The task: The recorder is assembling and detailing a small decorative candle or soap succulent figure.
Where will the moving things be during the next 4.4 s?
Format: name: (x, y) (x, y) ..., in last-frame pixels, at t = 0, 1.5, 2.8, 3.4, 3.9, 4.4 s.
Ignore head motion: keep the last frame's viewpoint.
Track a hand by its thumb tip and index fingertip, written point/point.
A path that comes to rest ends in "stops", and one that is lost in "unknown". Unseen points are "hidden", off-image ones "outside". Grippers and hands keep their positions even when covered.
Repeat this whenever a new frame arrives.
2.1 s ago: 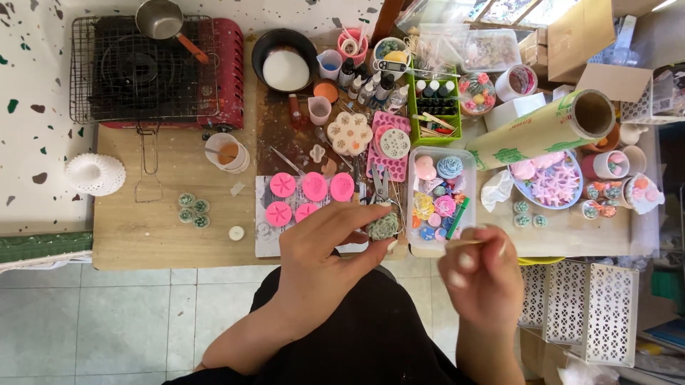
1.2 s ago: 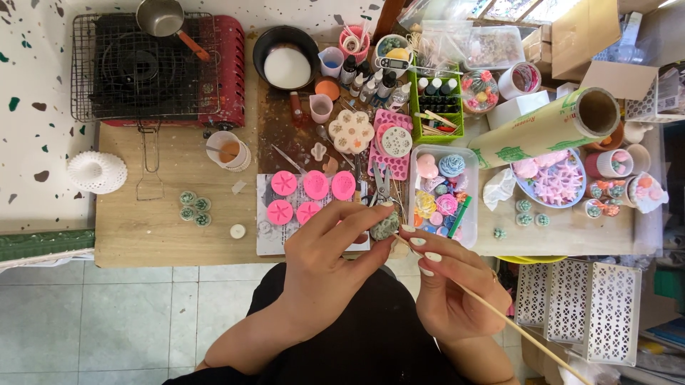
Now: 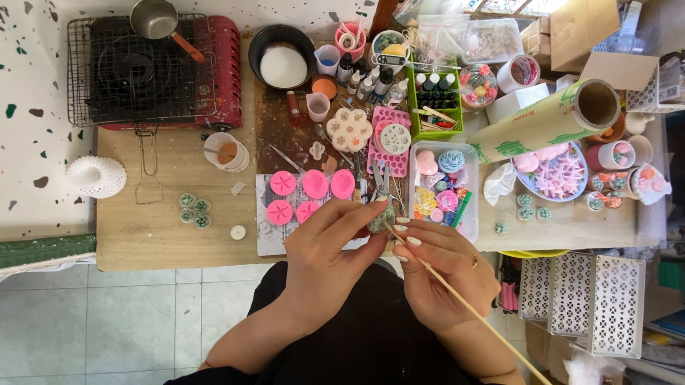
green succulent figure: (381, 219) (351, 194) (324, 241) (324, 241) (324, 241) hidden
long wooden skewer: (469, 306) (400, 192) hidden hidden hidden hidden
white tealight candle: (238, 232) (238, 232) (260, 234) (258, 217) (275, 217) (289, 233)
left hand: (383, 234)/(381, 199) (320, 191)/(346, 190) (262, 244)/(250, 231) (265, 226)/(254, 206) (268, 223)/(271, 192) (266, 243)/(292, 215)
right hand: (396, 239)/(414, 240) (394, 206)/(396, 203) (346, 231)/(354, 225) (391, 228)/(397, 227) (399, 217)/(403, 217) (382, 231)/(391, 228)

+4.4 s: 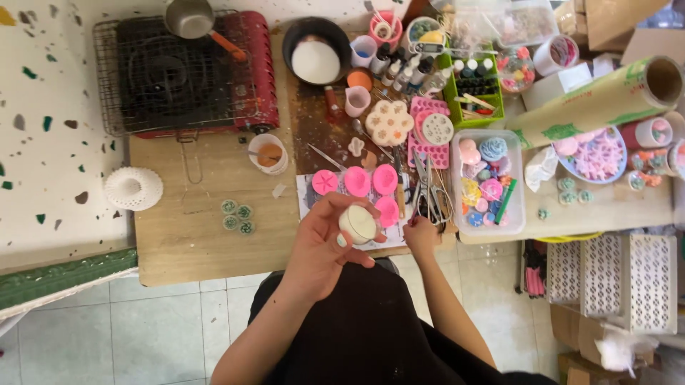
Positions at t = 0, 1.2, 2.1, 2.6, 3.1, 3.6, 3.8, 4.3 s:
white tealight candle: (358, 224) (385, 248) (392, 236) (402, 238) (396, 236) (404, 240) (400, 238) (396, 237)
metal tweezers: hidden (450, 254) (451, 233) (461, 239) (453, 235) (470, 259) (470, 257) (457, 246)
left hand: (346, 234)/(359, 205) (375, 265)/(389, 220) (386, 251)/(394, 214) (398, 250)/(405, 218) (392, 247)/(399, 215) (394, 247)/(409, 212) stops
right hand: (407, 222)/(414, 218) (433, 253)/(453, 244) (444, 234)/(454, 228) (452, 239)/(455, 234) (449, 233)/(450, 231) (453, 255)/(470, 250) (451, 253)/(468, 247) (452, 246)/(465, 239)

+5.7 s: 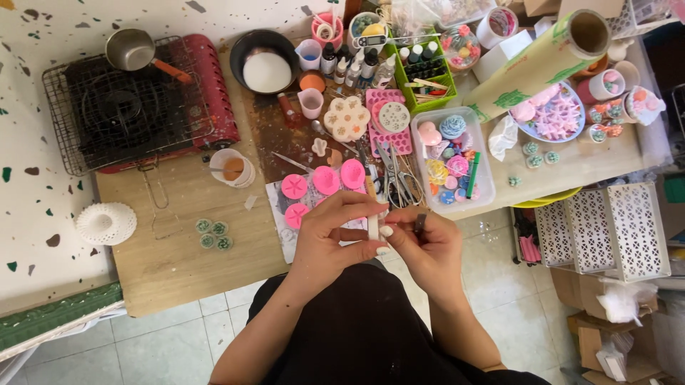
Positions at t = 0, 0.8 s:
white tealight candle: (375, 225) (447, 255)
metal tweezers: (417, 225) (506, 201)
left hand: (383, 247)/(383, 206) (461, 282)/(445, 237)
right hand: (384, 230)/(388, 220) (530, 186)/(489, 194)

